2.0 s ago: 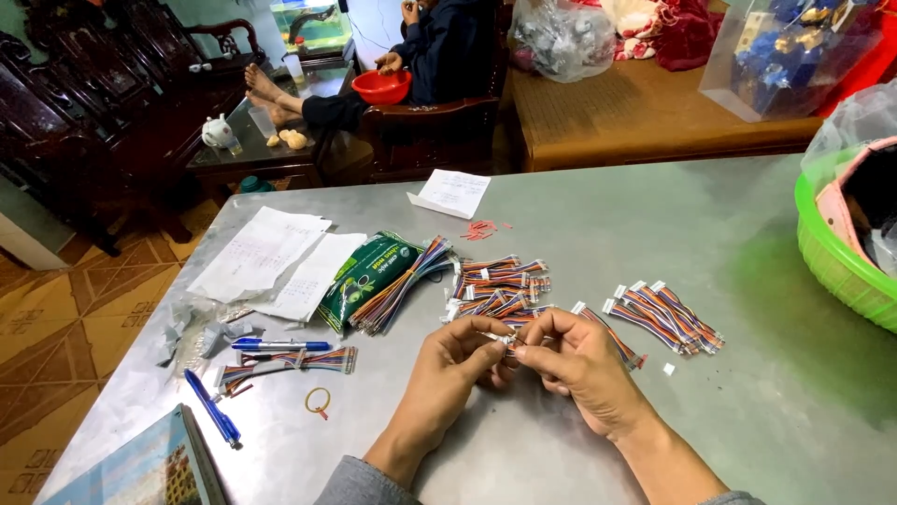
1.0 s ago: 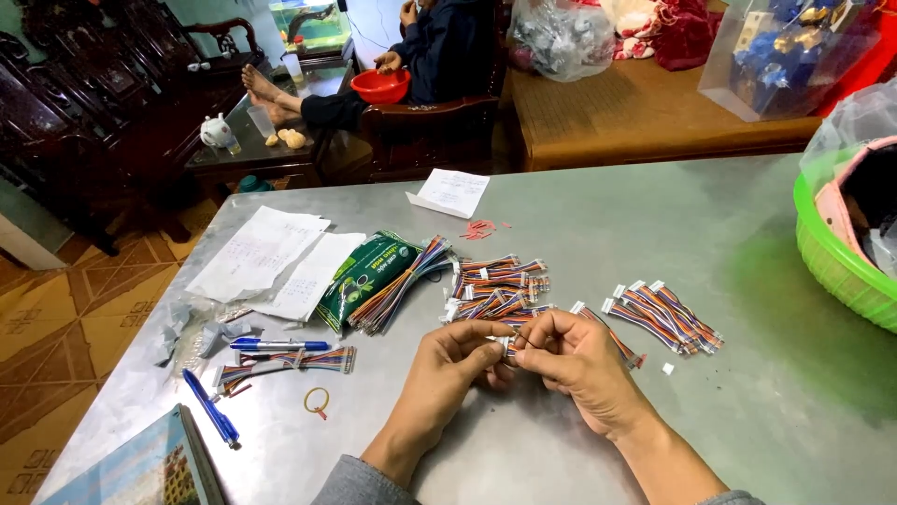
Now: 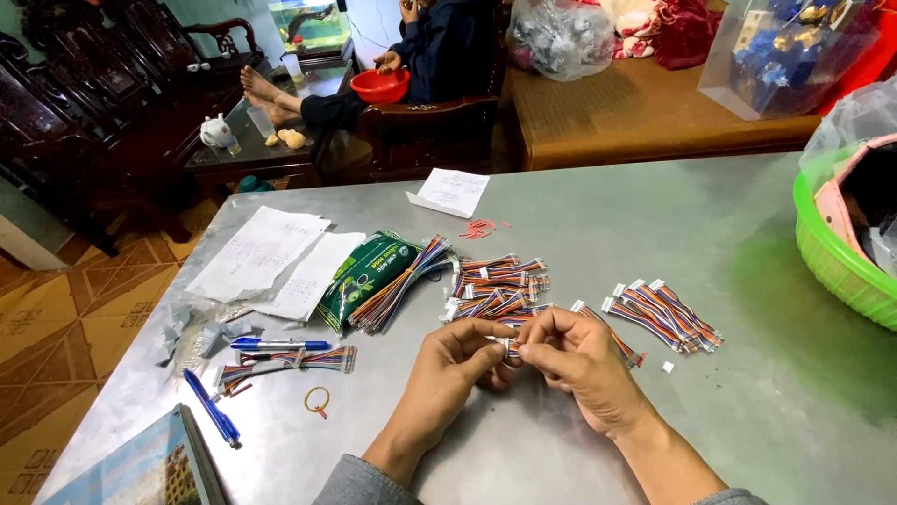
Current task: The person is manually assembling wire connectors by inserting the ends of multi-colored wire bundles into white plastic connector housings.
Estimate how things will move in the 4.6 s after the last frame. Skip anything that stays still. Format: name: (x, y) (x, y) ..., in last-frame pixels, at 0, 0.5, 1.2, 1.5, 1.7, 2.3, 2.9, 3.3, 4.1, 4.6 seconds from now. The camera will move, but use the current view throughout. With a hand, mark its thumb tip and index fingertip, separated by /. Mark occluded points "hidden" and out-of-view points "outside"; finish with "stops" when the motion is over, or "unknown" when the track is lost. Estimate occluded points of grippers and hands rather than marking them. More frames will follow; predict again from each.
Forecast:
multi-colored wire bundle: (516, 348) (515, 348) hidden hidden hidden hidden (602, 330) stops
white plastic connector housing: (503, 342) (504, 343) hidden hidden hidden hidden (577, 307) stops
multi-colored wire bundle: hidden hidden hidden hidden (506, 327) (545, 300) (523, 317) (551, 317) (549, 311) (540, 319)
white plastic connector housing: hidden hidden (509, 339) (509, 339) (509, 339) (509, 339) (509, 339) (509, 339) (500, 355) (486, 353)
left hand: (505, 345)/(516, 336) (504, 347)/(517, 335) (477, 336)/(489, 318) (472, 346)/(488, 318) (462, 352)/(485, 324) (463, 343)/(472, 308) (500, 343)/(501, 354) (500, 358)/(516, 330) (512, 368)/(500, 348) (497, 357)/(497, 350)
right hand: (522, 350)/(535, 356) (520, 351)/(533, 356) (550, 319)/(563, 330) (561, 319)/(560, 307) (535, 339)/(522, 309) (550, 320)/(545, 292) (517, 331)/(520, 344) (537, 310)/(534, 316) (537, 322)/(539, 329) (526, 333)/(533, 337)

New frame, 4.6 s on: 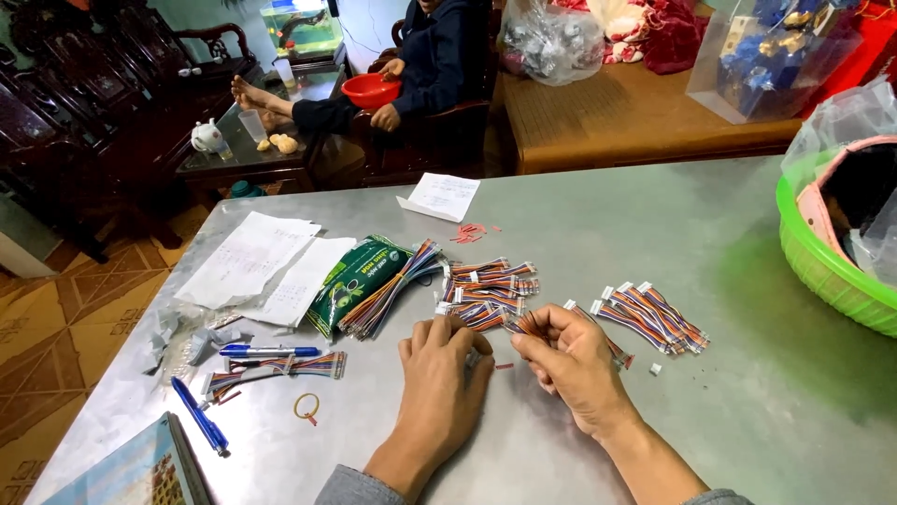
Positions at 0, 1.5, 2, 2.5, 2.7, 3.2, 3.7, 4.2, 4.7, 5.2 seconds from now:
multi-colored wire bundle: (528, 323) (512, 335) (507, 339) (512, 336) stops
white plastic connector housing: (472, 358) (486, 339) (487, 343) stops
left hand: (487, 361)/(486, 354) (487, 341)/(499, 331) (488, 341)/(499, 334) (496, 341)/(498, 345) (498, 344)/(502, 347) (495, 355)/(505, 333) (502, 349)/(502, 340) (498, 358)/(504, 338) (498, 356)/(508, 335) (499, 345)/(501, 348)
right hand: (514, 337)/(521, 341) (503, 352)/(507, 353) (501, 360)/(504, 358) (504, 353)/(510, 349) (510, 349)/(516, 346) (511, 356)/(520, 354) (510, 355)/(516, 353) (513, 354)/(522, 352) (510, 356)/(519, 354) (505, 361)/(517, 354)

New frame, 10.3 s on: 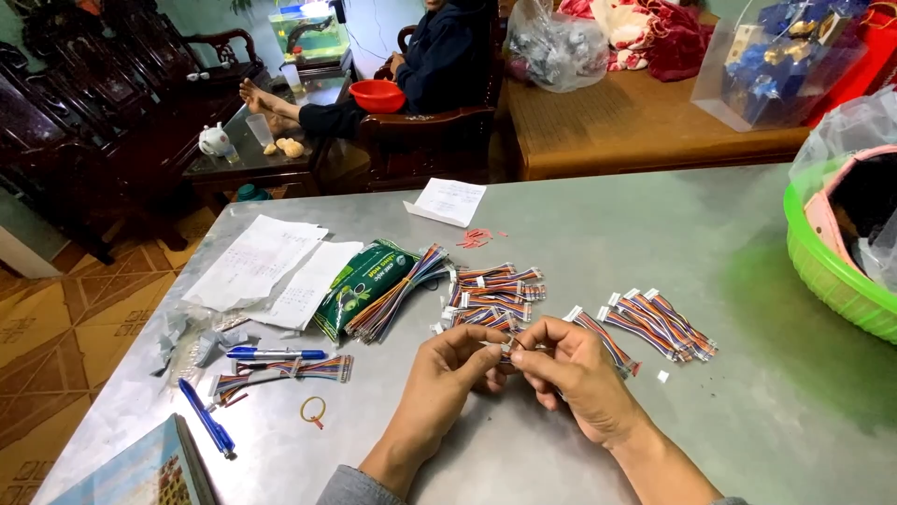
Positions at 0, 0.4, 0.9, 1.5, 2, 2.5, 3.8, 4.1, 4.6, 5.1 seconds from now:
multi-colored wire bundle: (514, 344) (516, 348) (520, 349) (519, 346) (515, 355) (513, 353) (659, 327) stops
white plastic connector housing: (500, 346) (500, 348) (502, 351) (502, 352) (501, 351) (502, 351) (625, 334) stops
multi-colored wire bundle: hidden hidden hidden hidden hidden hidden (498, 344) (513, 328) (535, 306) (527, 330)
left hand: (501, 346)/(507, 345) (505, 347)/(509, 351) (499, 355)/(516, 344) (500, 357)/(517, 344) (500, 352)/(508, 344) (499, 355)/(510, 345) (462, 358)/(482, 331) (454, 353)/(472, 330) (467, 362)/(487, 360) (522, 372)/(500, 349)
right hand: (514, 354)/(521, 358) (511, 359)/(525, 361) (515, 360)/(532, 361) (512, 357)/(527, 356) (517, 361)/(533, 362) (513, 363)/(530, 363) (525, 352)/(512, 327) (541, 335)/(536, 331) (531, 329)/(527, 330) (513, 343)/(521, 346)

